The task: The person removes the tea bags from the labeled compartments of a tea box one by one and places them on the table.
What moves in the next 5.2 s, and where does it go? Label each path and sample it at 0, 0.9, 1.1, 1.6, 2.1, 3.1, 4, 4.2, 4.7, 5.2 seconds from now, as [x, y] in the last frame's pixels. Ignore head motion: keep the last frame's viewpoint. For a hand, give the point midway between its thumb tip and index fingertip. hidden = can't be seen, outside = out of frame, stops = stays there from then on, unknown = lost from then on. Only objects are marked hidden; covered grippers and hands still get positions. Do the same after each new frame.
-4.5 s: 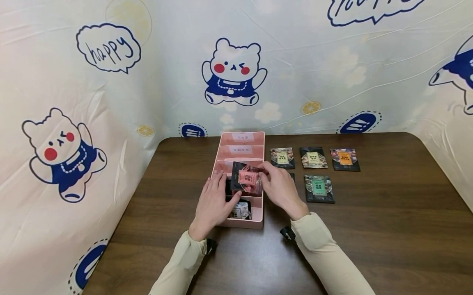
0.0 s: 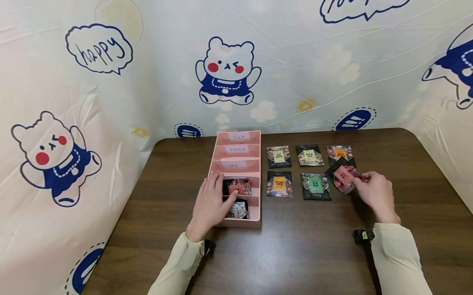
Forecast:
pink and black tea bag: [343, 176] [349, 186] stops
right hand: [351, 178] [356, 197] [357, 198] [361, 199] [352, 191] [255, 177] [241, 186] stops

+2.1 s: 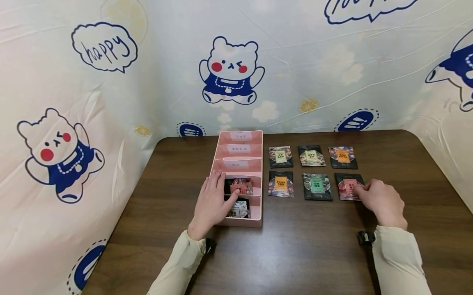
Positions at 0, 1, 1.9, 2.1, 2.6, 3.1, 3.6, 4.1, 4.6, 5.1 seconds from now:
right hand: [354, 192] [258, 177] [243, 186] [242, 185] [242, 186] [241, 184] [239, 185] [237, 190] stops

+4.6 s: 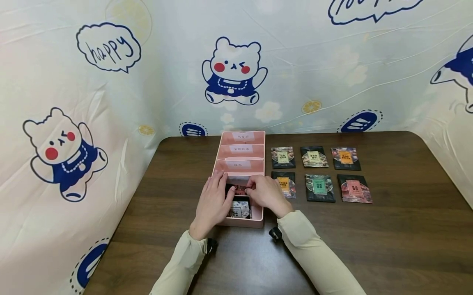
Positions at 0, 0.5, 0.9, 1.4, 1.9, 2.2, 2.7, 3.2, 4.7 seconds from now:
pink and black tea bag: [239, 189] [239, 189] [239, 189] [240, 188] [240, 188] [240, 187] [243, 185] [244, 184] [246, 175]
right hand: [240, 191] [240, 190] [241, 189] [241, 188] [242, 188] [243, 186] [247, 183] [249, 179] [251, 169]

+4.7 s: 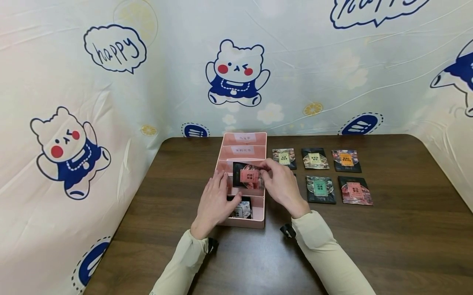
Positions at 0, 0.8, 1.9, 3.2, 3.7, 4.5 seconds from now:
pink and black tea bag: [248, 175] [256, 174] [278, 172] [287, 181] [287, 185] [286, 193]
right hand: [253, 169] [262, 167] [284, 165] [294, 174] [294, 178] [292, 186]

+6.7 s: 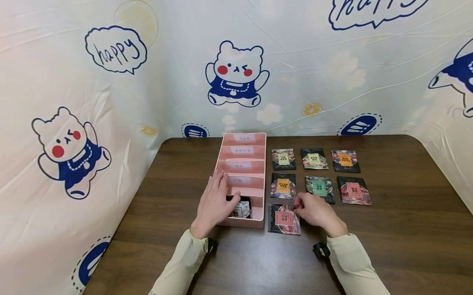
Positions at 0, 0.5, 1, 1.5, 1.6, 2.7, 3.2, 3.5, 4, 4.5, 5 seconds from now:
right hand: [291, 211] [289, 213] [290, 213] [290, 212] [290, 211] [267, 190] [247, 198] [242, 201] [239, 205] [237, 208] [238, 209]

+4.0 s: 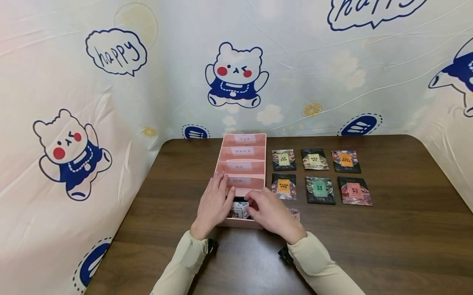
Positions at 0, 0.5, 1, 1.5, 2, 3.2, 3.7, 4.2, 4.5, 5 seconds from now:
white and black tea bag: [240, 210] [240, 210] [239, 210] [239, 209] [239, 209] [247, 207] [248, 204] [250, 194] [252, 192] [257, 193]
right hand: [239, 205] [238, 208] [238, 210] [239, 209] [239, 207] [249, 204] [251, 200] [253, 190] [256, 187] [261, 186]

